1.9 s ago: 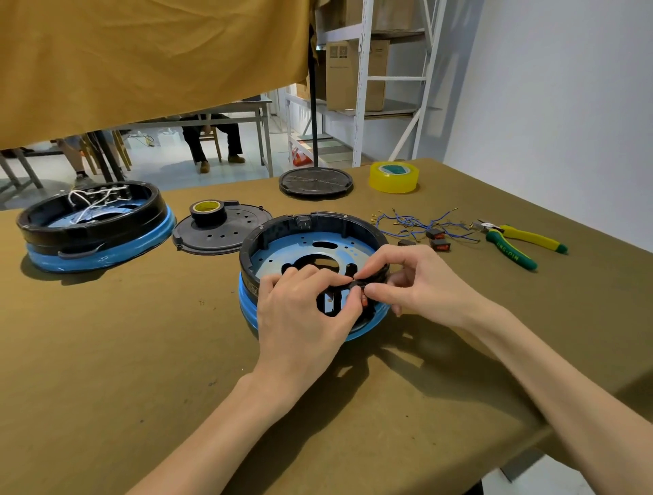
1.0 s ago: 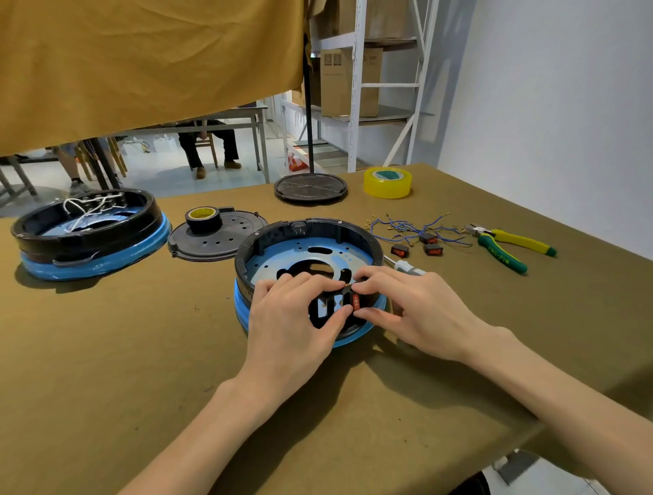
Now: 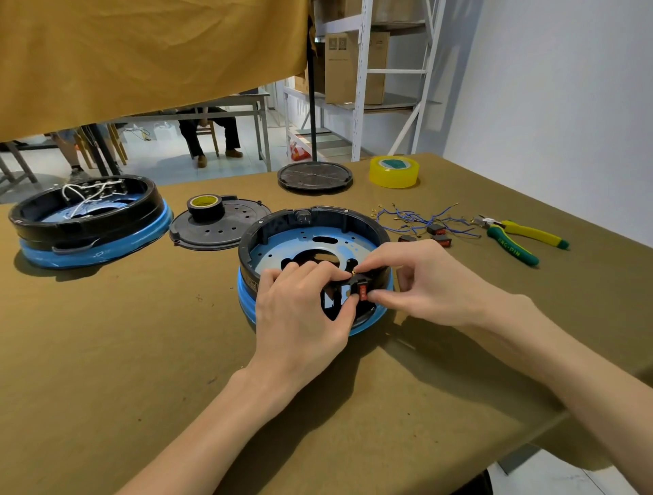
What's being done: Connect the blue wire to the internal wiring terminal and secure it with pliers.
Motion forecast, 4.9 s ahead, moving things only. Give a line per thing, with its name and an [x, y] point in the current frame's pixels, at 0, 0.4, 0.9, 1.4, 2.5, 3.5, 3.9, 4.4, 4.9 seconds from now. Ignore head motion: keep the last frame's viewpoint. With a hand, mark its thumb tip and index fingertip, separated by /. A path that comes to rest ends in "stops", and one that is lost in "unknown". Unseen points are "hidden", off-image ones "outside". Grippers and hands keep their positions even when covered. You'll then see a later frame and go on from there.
red and black rocker switch: [406, 239] [406, 239] hidden hidden hidden [405, 220] [356, 262] [350, 283] [348, 283]
left hand: [356, 298]/[343, 277] [358, 295]/[345, 270] [359, 292]/[343, 275] [364, 296]/[343, 274] [359, 291]/[341, 275] [346, 282]/[347, 265] [336, 285]/[337, 255] [344, 291]/[341, 261] [343, 292]/[335, 250]
right hand: [371, 293]/[354, 269] [368, 293]/[356, 274] [361, 292]/[356, 275] [363, 284]/[356, 271] [361, 281]/[352, 268] [403, 223]/[408, 212] [362, 266]/[344, 244] [351, 293]/[348, 277] [344, 290]/[342, 275]

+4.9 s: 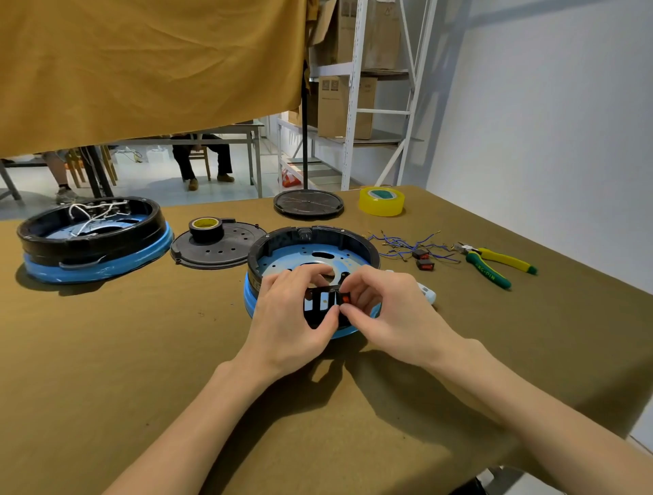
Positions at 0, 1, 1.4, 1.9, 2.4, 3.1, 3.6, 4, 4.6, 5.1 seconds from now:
left hand: [338, 307]/[332, 269] [344, 306]/[338, 277] [342, 303]/[339, 275] [338, 294]/[339, 270] [332, 292]/[339, 272] [348, 304]/[347, 291] [348, 319]/[337, 302] [353, 318]/[340, 303] [351, 316]/[336, 301] [351, 316]/[335, 300]
right hand: [340, 305]/[338, 291] [344, 301]/[342, 288] [356, 297]/[346, 273] [345, 288]/[342, 280] [335, 304]/[351, 305] [357, 301]/[353, 292] [350, 310]/[347, 292] [358, 296]/[346, 286] [348, 306]/[342, 290] [350, 295]/[340, 289]

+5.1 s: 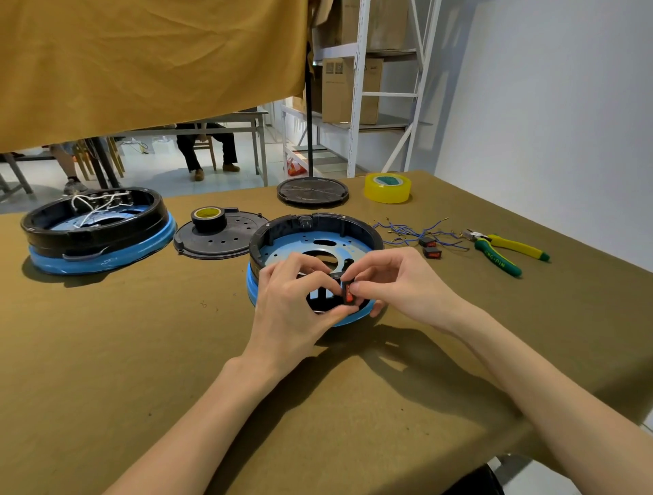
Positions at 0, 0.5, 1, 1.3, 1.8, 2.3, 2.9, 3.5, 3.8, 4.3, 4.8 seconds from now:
left hand: [354, 306]/[338, 290] [355, 301]/[337, 265] [349, 295]/[335, 265] [344, 297]/[333, 267] [342, 297]/[332, 269] [343, 291]/[336, 264] [338, 290]/[330, 268] [340, 288]/[329, 269] [342, 274]/[333, 270] stops
right hand: [353, 285]/[343, 278] [353, 283]/[341, 277] [345, 275]/[338, 263] [346, 276]/[338, 271] [346, 276]/[340, 268] [345, 274]/[339, 268] [348, 292]/[345, 272] [348, 286]/[344, 270] [345, 277]/[341, 268] [357, 274]/[349, 262] [354, 276]/[346, 266]

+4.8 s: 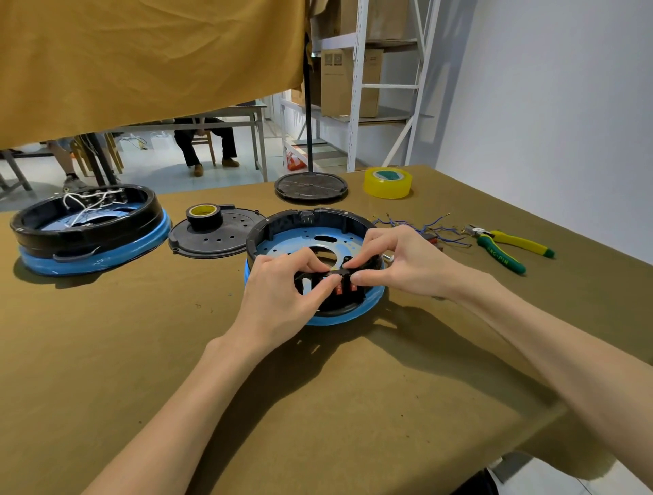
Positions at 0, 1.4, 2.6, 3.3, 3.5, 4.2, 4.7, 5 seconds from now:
red and black rocker switch: [431, 250] [431, 250] [434, 242] [348, 280] [341, 281] [334, 273] [331, 280] [331, 284]
left hand: [337, 277]/[328, 271] [335, 291]/[325, 272] [336, 285]/[337, 266] [313, 279]/[317, 262] [322, 268]/[327, 255] [330, 286]/[327, 270] [333, 296]/[322, 286] [330, 300]/[318, 269]
right hand: [352, 276]/[343, 265] [344, 292]/[340, 271] [427, 242]/[443, 250] [335, 293]/[338, 264] [330, 293]/[336, 264] [345, 277]/[341, 258] [328, 281]/[322, 272] [332, 283]/[319, 269]

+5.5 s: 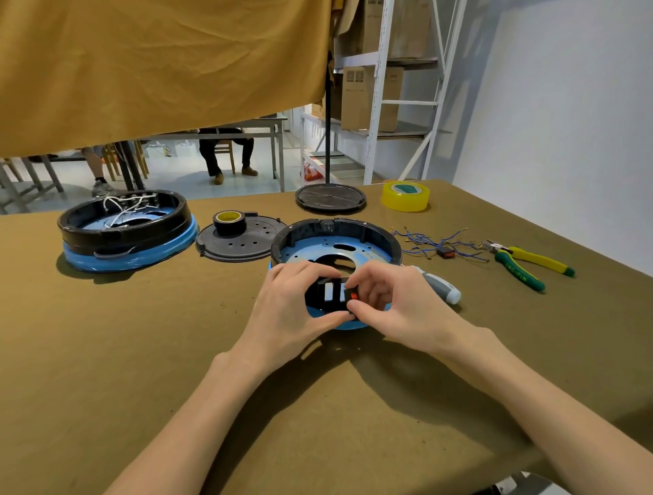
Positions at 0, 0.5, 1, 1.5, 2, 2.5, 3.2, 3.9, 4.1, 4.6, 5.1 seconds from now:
left hand: [351, 314]/[341, 274] [350, 315]/[338, 262] [345, 308]/[337, 260] [340, 298]/[336, 260] [340, 295]/[337, 262] [342, 293]/[337, 271] [343, 284]/[344, 265] [340, 290]/[339, 267] [342, 294]/[339, 269] [343, 295]/[341, 272] [348, 280]/[342, 271]
right hand: [350, 302]/[345, 287] [347, 301]/[343, 284] [344, 302]/[347, 285] [342, 288]/[351, 280] [342, 285]/[346, 278] [346, 284]/[345, 273] [344, 289]/[347, 277] [340, 285]/[348, 276] [343, 283]/[344, 275] [343, 281]/[344, 275] [345, 299]/[349, 278]

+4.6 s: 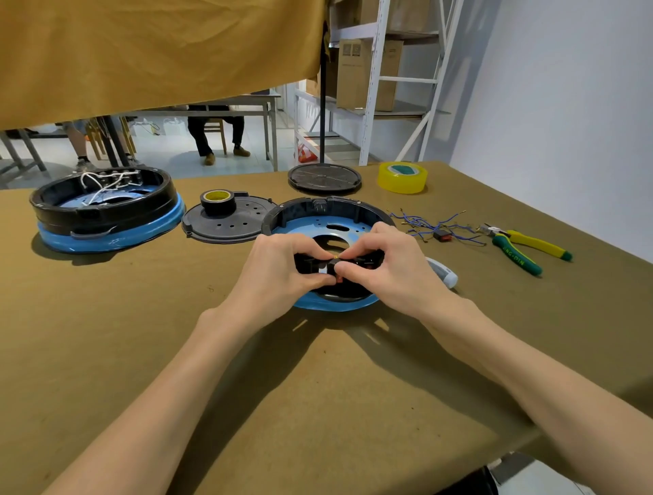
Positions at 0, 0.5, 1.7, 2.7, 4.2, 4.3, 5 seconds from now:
red and black rocker switch: [338, 272] [339, 271] [354, 271] [339, 270] hidden hidden hidden
red and black rocker switch: [443, 235] [443, 235] hidden [444, 222] [338, 264] [329, 267] [316, 265]
left hand: [337, 278]/[335, 254] [342, 262]/[336, 253] [356, 257]/[333, 257] [340, 266]/[330, 256] [335, 280]/[337, 246] [331, 286]/[331, 253] [325, 280]/[316, 241]
right hand: [337, 264]/[338, 257] [339, 282]/[344, 260] [368, 266]/[358, 254] [437, 230]/[447, 218] [338, 253]/[332, 238] [332, 264]/[325, 248] [319, 269]/[320, 252]

